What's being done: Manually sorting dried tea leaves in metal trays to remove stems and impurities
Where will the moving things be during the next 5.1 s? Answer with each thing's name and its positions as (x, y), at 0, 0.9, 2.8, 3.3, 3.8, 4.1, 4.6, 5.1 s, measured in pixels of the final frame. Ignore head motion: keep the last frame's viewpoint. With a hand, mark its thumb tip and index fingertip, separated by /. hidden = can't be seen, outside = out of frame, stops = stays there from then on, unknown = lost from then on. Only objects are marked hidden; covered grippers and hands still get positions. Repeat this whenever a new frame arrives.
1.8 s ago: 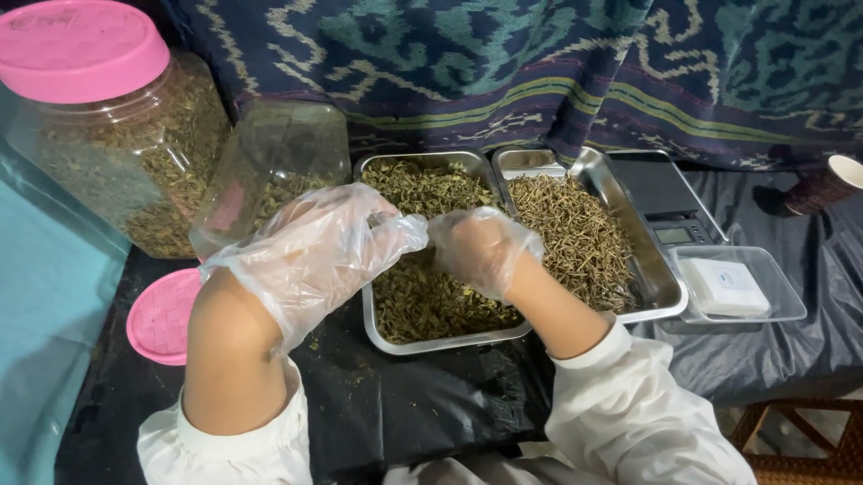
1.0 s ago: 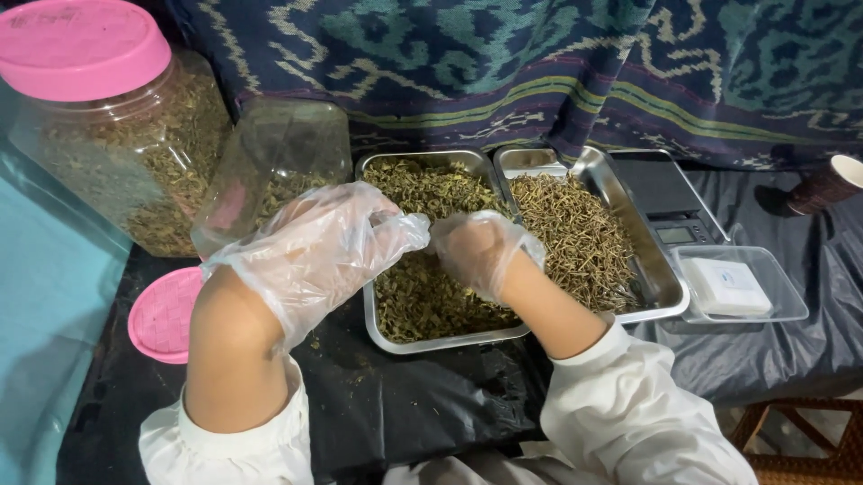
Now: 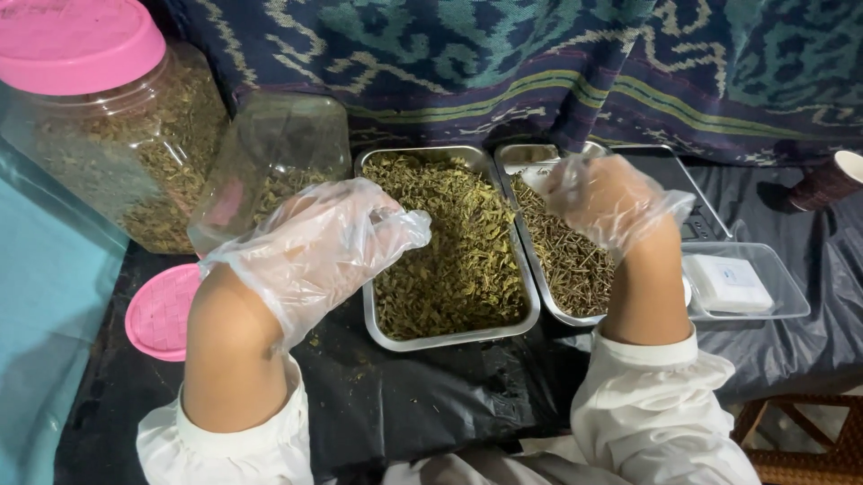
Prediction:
thin dried tea stem: hidden hidden hidden hidden (444, 234) (451, 227) (474, 204) (472, 201)
left hand: (386, 236)/(382, 246) (398, 235)/(385, 249) (400, 236)/(396, 237) (398, 240)/(394, 244) (397, 237)/(393, 239) (394, 237)/(397, 238) (392, 236)/(386, 247) (395, 235)/(396, 237)
right hand: (555, 200)/(570, 211) (480, 250)/(475, 243) (603, 177)/(598, 159) (532, 235)/(486, 250) (493, 235)/(482, 255) (478, 235)/(477, 234) (491, 205)/(482, 208) (496, 223)/(480, 206)

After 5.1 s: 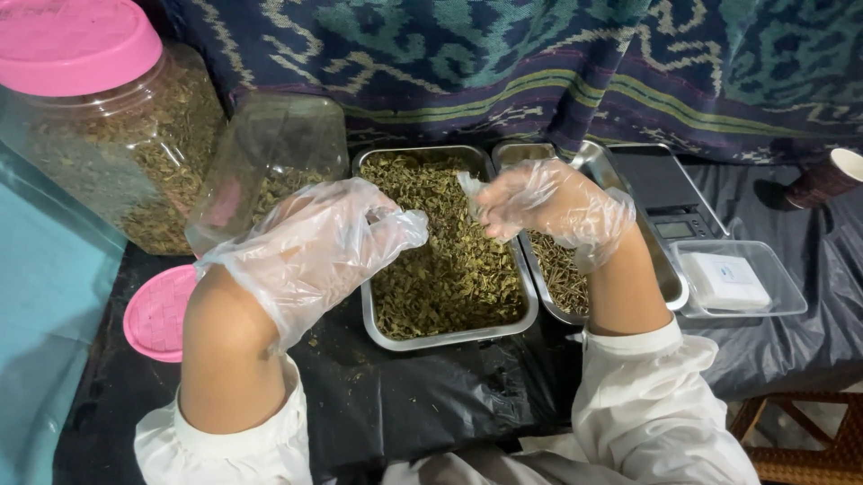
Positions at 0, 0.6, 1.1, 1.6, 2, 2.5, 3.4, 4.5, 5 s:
thin dried tea stem: (472, 199) (560, 175) hidden hidden hidden hidden hidden hidden hidden
thin dried tea stem: hidden hidden hidden hidden (464, 196) (462, 186) (482, 183) (473, 202) hidden
right hand: (496, 221)/(480, 205) (564, 179)/(575, 170) (478, 228)/(473, 224) (513, 229)/(450, 227) (478, 212)/(464, 207) (474, 201)/(464, 196) (507, 189)/(496, 178) (633, 168)/(499, 186) (515, 225)/(476, 183)

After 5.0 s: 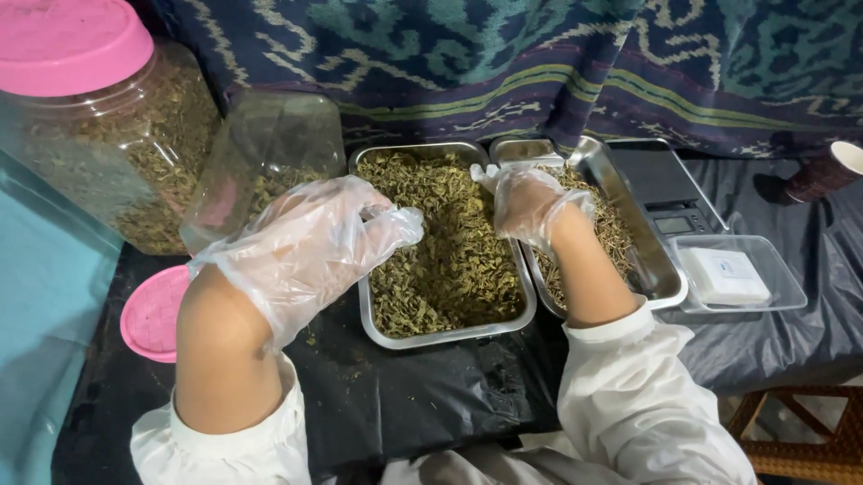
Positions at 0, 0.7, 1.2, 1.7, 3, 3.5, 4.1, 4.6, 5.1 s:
left hand: (399, 227)/(384, 241) (386, 233)/(385, 237) (392, 230)/(380, 242) (391, 228)/(395, 233) (391, 231)/(387, 241) (342, 189)/(350, 235) (384, 229)/(386, 234) (389, 228)/(374, 244) (399, 224)/(384, 231)
right hand: (513, 221)/(474, 179) (455, 225)/(454, 194) (471, 291)/(448, 256) (446, 233)/(424, 199) (484, 234)/(453, 227) (472, 199)/(456, 181) (462, 230)/(450, 234) (455, 257)/(429, 258) (466, 244)/(481, 242)

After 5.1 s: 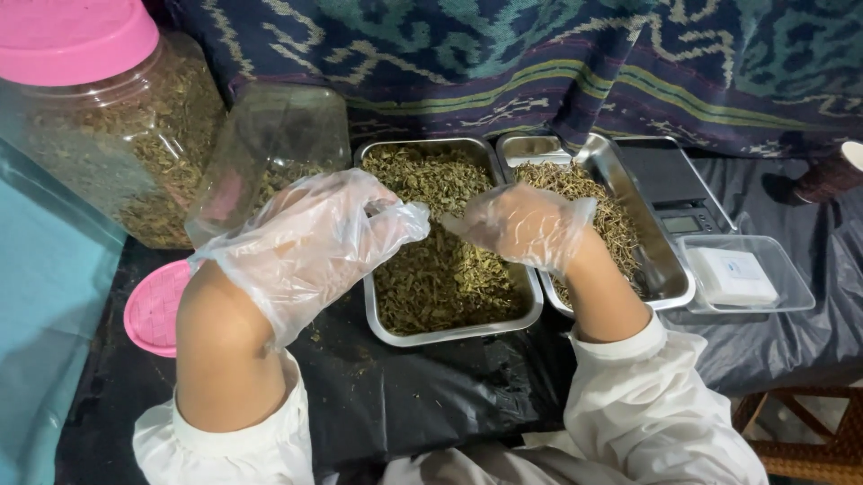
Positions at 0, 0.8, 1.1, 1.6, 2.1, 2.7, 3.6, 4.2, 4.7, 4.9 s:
left hand: (405, 223)/(389, 229) (402, 219)/(391, 223) (387, 228)/(389, 232) (393, 228)/(380, 243) (391, 228)/(392, 230) (393, 229)/(383, 242) (386, 234)/(390, 234) (400, 230)/(397, 229) (385, 236)/(385, 238) (396, 232)/(387, 238)
right hand: (471, 244)/(486, 241) (458, 234)/(478, 249) (456, 248)/(446, 240) (494, 242)/(491, 247) (511, 201)/(523, 204) (451, 236)/(459, 234) (491, 212)/(481, 227) (465, 242)/(470, 225) (480, 222)/(476, 229) (487, 231)/(478, 233)

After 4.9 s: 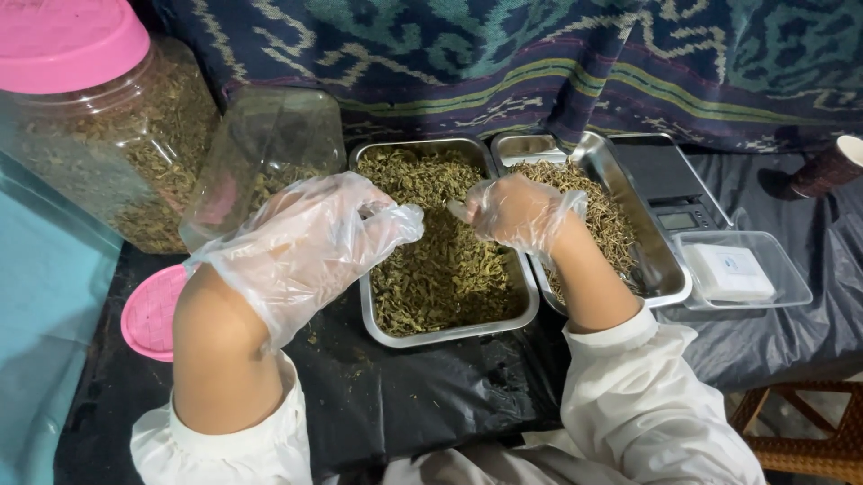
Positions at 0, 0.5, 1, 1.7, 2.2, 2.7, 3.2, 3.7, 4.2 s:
thin dried tea stem: (456, 210) (459, 205) (479, 195) (481, 194) (482, 193) (537, 161) hidden hidden hidden
left hand: (389, 231)/(380, 237) (382, 230)/(378, 240) (388, 230)/(388, 230) (390, 229)/(385, 235) (392, 230)/(386, 224) (390, 230)/(384, 221) (435, 225)/(406, 235) (423, 186)/(415, 183) (363, 196)/(358, 181)
right hand: (482, 229)/(473, 231) (487, 219)/(472, 225) (490, 201)/(498, 216) (489, 231)/(492, 220) (489, 199)/(501, 212) (546, 170)/(548, 173) (481, 201)/(466, 182) (468, 201)/(472, 197) (472, 220)/(466, 209)

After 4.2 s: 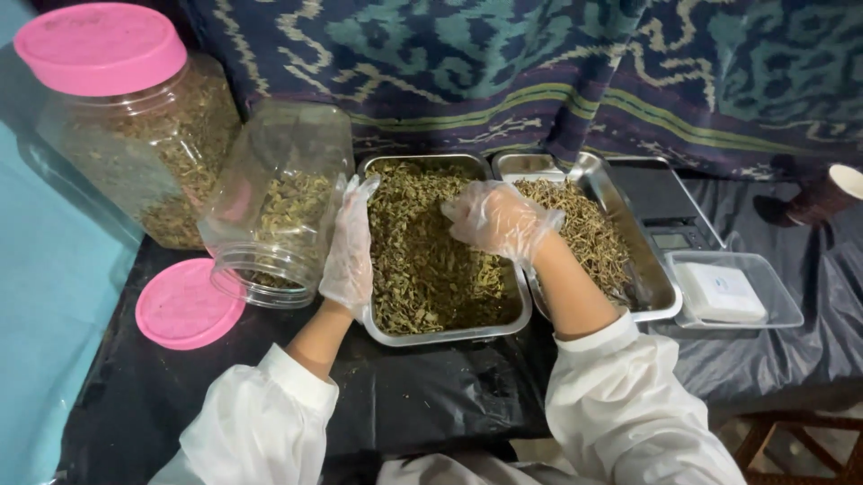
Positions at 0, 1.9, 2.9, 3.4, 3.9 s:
thin dried tea stem: hidden (434, 220) (489, 199) hidden hidden
left hand: (370, 200)/(367, 187) (397, 229)/(384, 200) (390, 230)/(382, 207) (337, 209)/(373, 187) (401, 229)/(390, 190)
right hand: (471, 227)/(466, 217) (463, 234)/(442, 231) (522, 204)/(506, 203) (489, 240)/(427, 251) (407, 280)/(393, 251)

